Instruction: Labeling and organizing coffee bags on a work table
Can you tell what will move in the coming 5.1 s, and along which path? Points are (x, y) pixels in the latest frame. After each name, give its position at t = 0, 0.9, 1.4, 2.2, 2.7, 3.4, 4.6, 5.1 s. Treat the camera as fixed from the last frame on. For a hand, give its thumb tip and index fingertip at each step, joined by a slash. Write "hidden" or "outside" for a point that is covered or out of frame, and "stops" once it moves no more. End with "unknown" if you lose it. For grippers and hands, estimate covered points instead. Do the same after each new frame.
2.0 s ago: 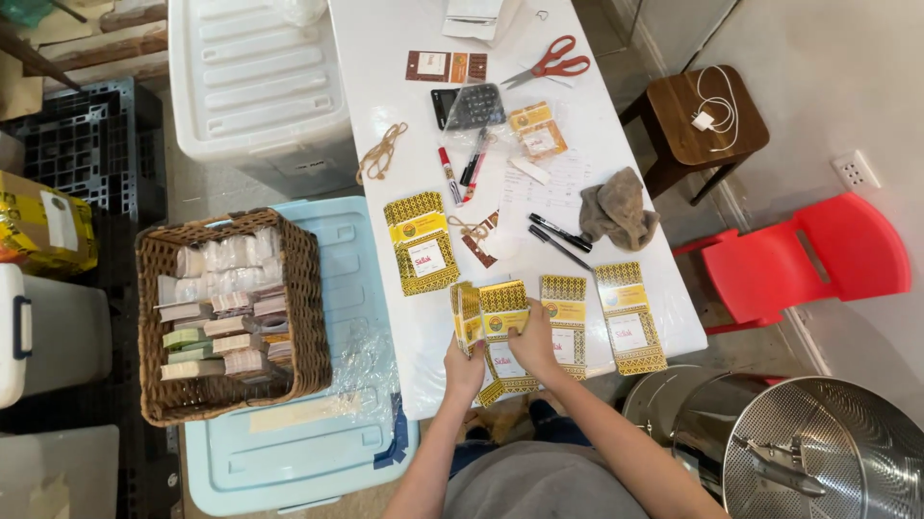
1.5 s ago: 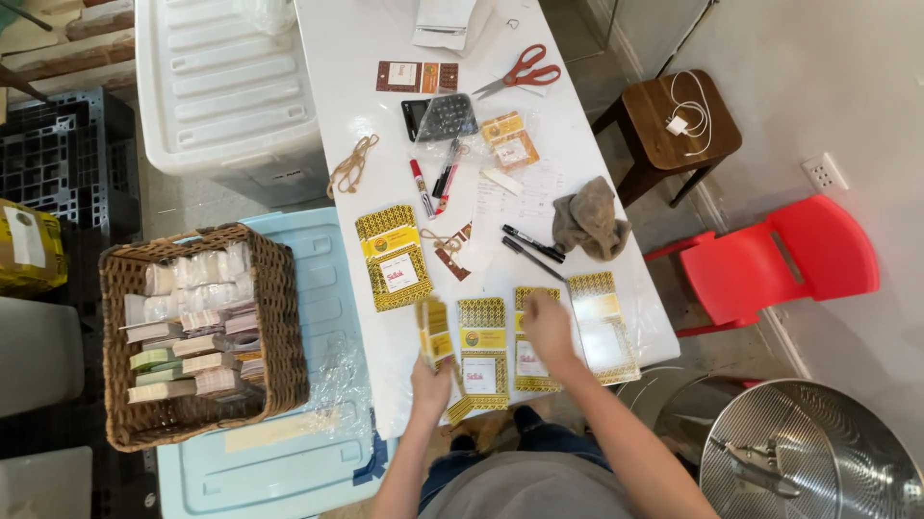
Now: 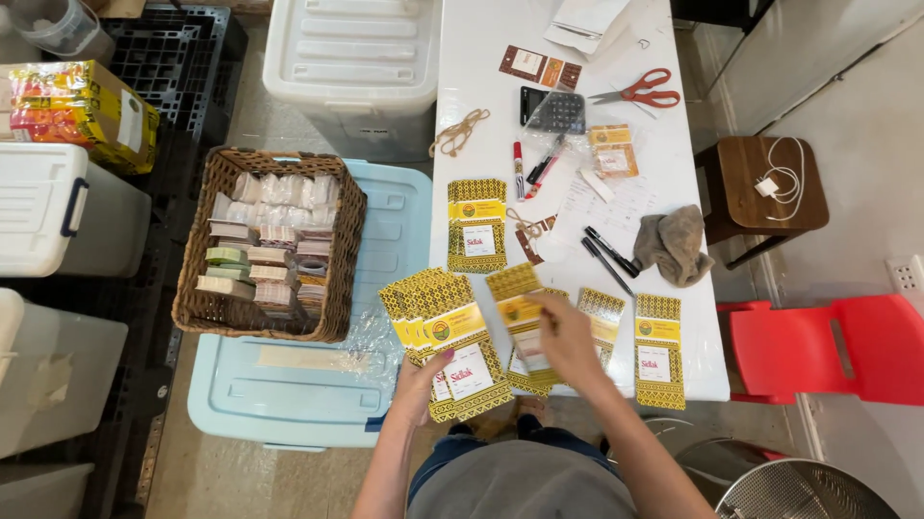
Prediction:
large stack of yellow patterned coffee bags: (448, 343) (444, 343) (427, 345) (434, 344) (442, 339) (445, 339) (450, 342) (433, 340)
small stack of yellow patterned coffee bags: (523, 317) (499, 347) (552, 312) (528, 333) (496, 350) (491, 349) (508, 352) (507, 342)
left hand: (454, 354)/(446, 331) (454, 349)/(443, 327) (431, 350)/(420, 330) (453, 350)/(439, 334) (459, 356)/(441, 338) (463, 355)/(453, 336) (465, 357)/(456, 335) (451, 356)/(444, 331)
right hand: (543, 318)/(524, 296) (506, 326)/(499, 333) (570, 302)/(610, 250) (539, 318)/(552, 281) (506, 327)/(497, 323) (500, 325)/(518, 343) (491, 337)/(490, 328) (518, 326)/(493, 295)

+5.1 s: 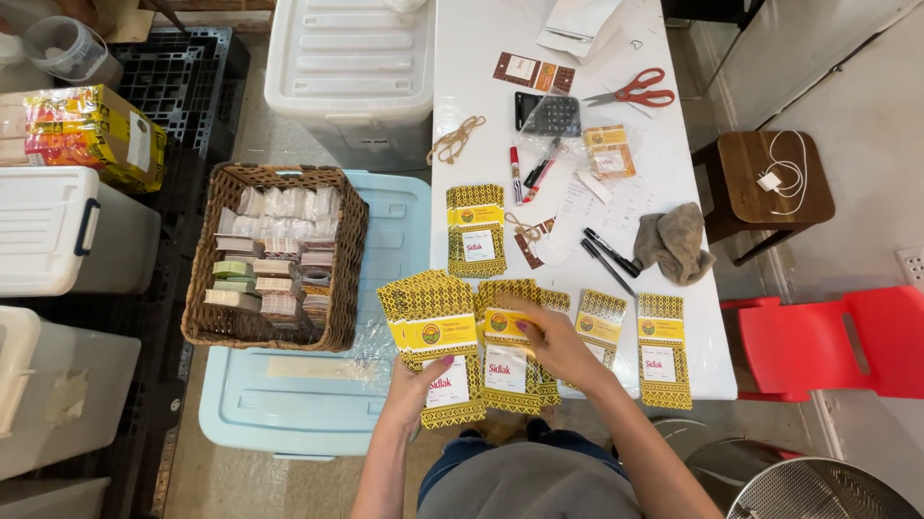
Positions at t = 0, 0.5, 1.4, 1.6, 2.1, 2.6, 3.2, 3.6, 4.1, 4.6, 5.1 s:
large stack of yellow patterned coffee bags: (436, 346) (452, 348) (455, 347) (456, 345) (443, 344) (433, 347) (402, 345) (416, 305) (435, 309) (449, 318) (446, 331)
small stack of yellow patterned coffee bags: (510, 346) (514, 352) (519, 351) (517, 352) (497, 346) (543, 340) (503, 354) (469, 339) (476, 344) (486, 344) (492, 346)
left hand: (454, 361)/(447, 337) (476, 364)/(467, 340) (479, 360)/(472, 338) (479, 356)/(472, 334) (468, 353)/(458, 328) (445, 356)/(431, 333) (428, 348)/(417, 335) (430, 333)/(432, 314) (446, 330)/(445, 311) (455, 327)/(458, 314) (460, 335)/(451, 321)
right hand: (519, 329)/(494, 299) (488, 335)/(499, 346) (496, 330)/(497, 331) (496, 334)/(506, 345) (503, 324)/(509, 334) (551, 323)/(549, 263) (506, 334)/(517, 345) (481, 343)/(515, 281) (481, 330)/(498, 306) (495, 337)/(517, 305) (497, 322)/(505, 317)

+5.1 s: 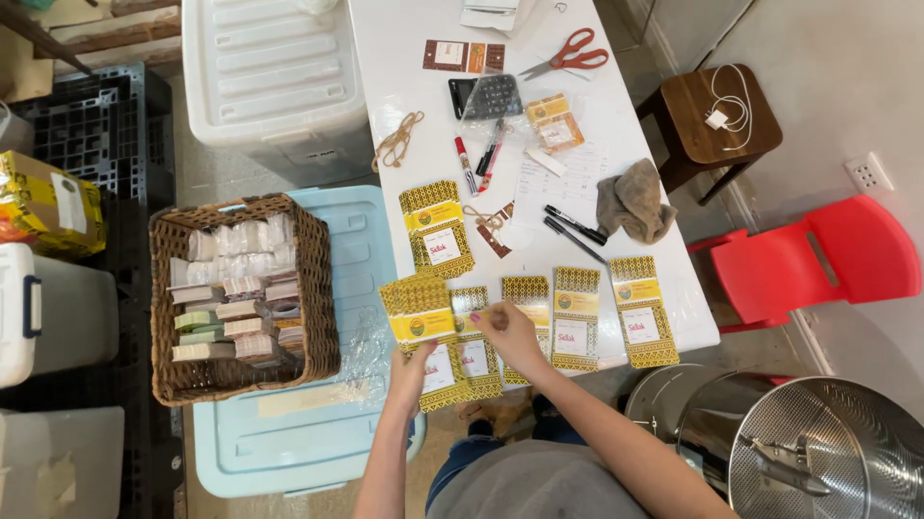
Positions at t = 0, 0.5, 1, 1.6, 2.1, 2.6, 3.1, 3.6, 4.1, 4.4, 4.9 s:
large stack of yellow patterned coffee bags: (426, 339) (473, 340) (493, 341) (506, 333) (483, 333) (459, 342) (458, 344) (467, 343) (463, 347) (450, 352) (473, 350)
small stack of yellow patterned coffee bags: hidden hidden hidden hidden (577, 292) (549, 297) (518, 319) (533, 327) (532, 332) (506, 336) (516, 318)
left hand: (440, 340)/(430, 326) (476, 344)/(464, 327) (502, 349)/(482, 330) (519, 339)/(494, 323) (500, 339)/(482, 323) (482, 344)/(462, 329) (477, 351)/(457, 341) (489, 350)/(471, 332) (488, 357)/(470, 337) (472, 355)/(459, 337) (497, 357)/(473, 340)
right hand: (475, 319)/(483, 311) (504, 313)/(516, 327) (611, 223)/(609, 219) (564, 268)/(566, 269) (577, 268)/(553, 257) (555, 274)/(544, 225) (528, 296)/(541, 307) (506, 319)/(522, 318) (528, 304)/(505, 313) (513, 314)/(522, 323) (508, 318)/(511, 253)

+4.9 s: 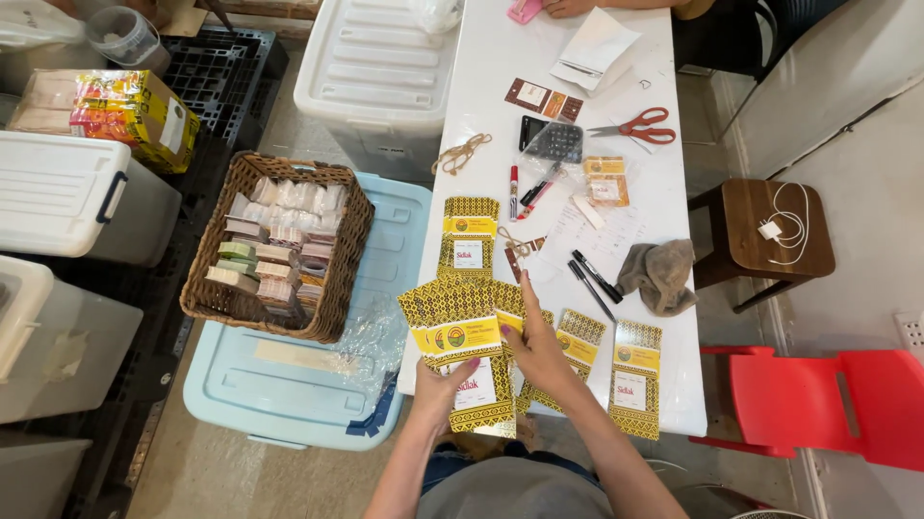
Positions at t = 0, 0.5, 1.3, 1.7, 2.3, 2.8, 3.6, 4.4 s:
large stack of yellow patterned coffee bags: (462, 349) (457, 347) (426, 344) (419, 331) (427, 330) (427, 334) (438, 344) (448, 354)
small stack of yellow patterned coffee bags: (510, 332) (521, 325) (531, 334) (527, 339) (529, 365) (500, 368) (498, 374) (506, 369)
left hand: (482, 362)/(466, 342) (480, 360)/(466, 336) (435, 352)/(423, 329) (433, 337)/(420, 318) (445, 346)/(429, 317) (485, 348)/(451, 322) (482, 359)/(462, 335) (478, 362)/(465, 341)
right hand: (503, 329)/(525, 272) (484, 333)/(490, 332) (542, 311)/(527, 277) (539, 318)/(512, 303) (546, 341)/(533, 324) (506, 339)/(523, 341) (503, 346)/(518, 343) (485, 335)/(489, 340)

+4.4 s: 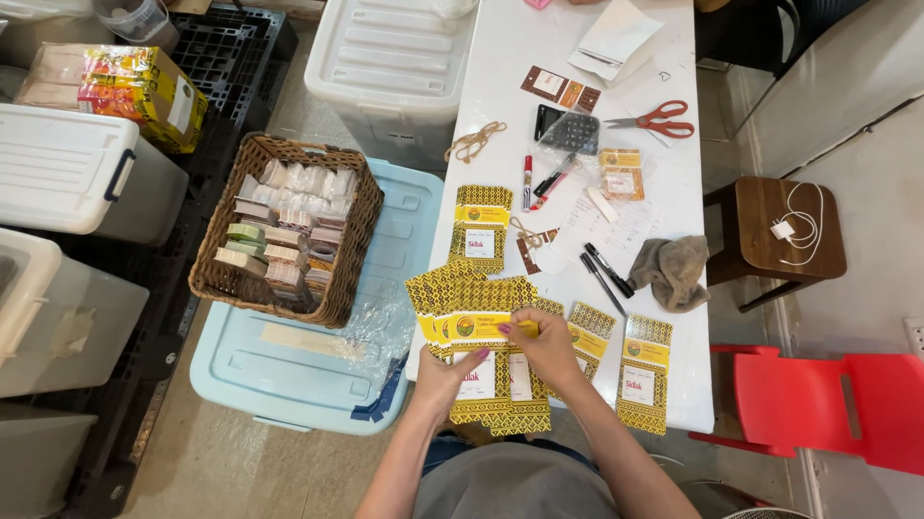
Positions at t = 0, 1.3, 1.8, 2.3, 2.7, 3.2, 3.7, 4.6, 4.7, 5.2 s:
large stack of yellow patterned coffee bags: (459, 342) (427, 339) (463, 341) (456, 316) (509, 344) (517, 344) (510, 337) (513, 331) (501, 329) (494, 328)
small stack of yellow patterned coffee bags: (517, 359) (537, 345) (528, 361) (540, 361) (616, 383) (668, 388) stops
left hand: (490, 351)/(477, 329) (442, 349)/(433, 328) (485, 352)/(475, 328) (484, 333)/(484, 330) (526, 348)/(517, 345) (534, 350)/(524, 340) (522, 348)/(504, 335) (526, 345)/(519, 326) (512, 340)/(497, 331) (507, 339)/(500, 320)
right hand: (498, 323)/(501, 329) (549, 322)/(542, 272) (501, 330)/(502, 335) (532, 348)/(584, 288) (607, 367)/(650, 339) (672, 381)/(709, 371) (664, 298)/(668, 292) (534, 321)/(541, 329) (545, 319)/(541, 320) (527, 315)/(527, 315)

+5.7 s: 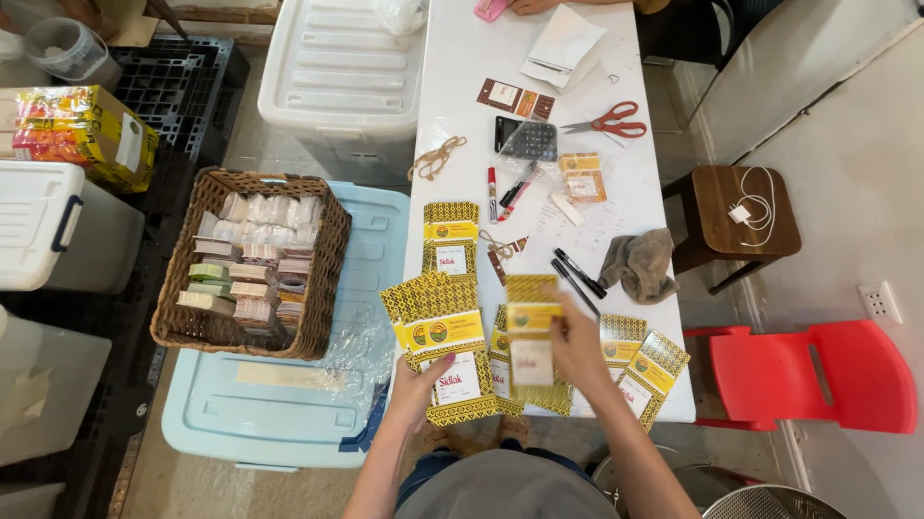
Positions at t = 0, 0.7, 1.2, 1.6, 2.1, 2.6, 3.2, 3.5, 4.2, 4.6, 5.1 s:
large stack of yellow patterned coffee bags: (442, 346) (450, 353) (443, 356) (425, 356) (419, 356) (430, 357) (420, 351) (424, 351) (414, 353) (424, 351) (425, 351)
small stack of yellow patterned coffee bags: (533, 337) (508, 365) (507, 362) (511, 346) (503, 342) (480, 364) (501, 351) (510, 348) (487, 359) (507, 374) (482, 377)
left hand: (455, 359)/(449, 340) (469, 368)/(460, 348) (462, 371)/(452, 352) (445, 370)/(435, 350) (432, 361)/(430, 347) (462, 367)/(451, 347) (438, 368)/(430, 346) (434, 368)/(421, 342) (432, 361)/(430, 347) (445, 366)/(439, 348) (453, 370)/(451, 348)
right hand: (553, 322)/(540, 295) (481, 352)/(484, 334) (500, 337)/(487, 327) (523, 330)/(532, 271) (519, 326)/(533, 296) (479, 343)/(489, 357) (515, 329)/(528, 285) (517, 332)/(541, 265) (493, 340)/(490, 341) (502, 353)/(494, 339) (486, 358)/(479, 346)

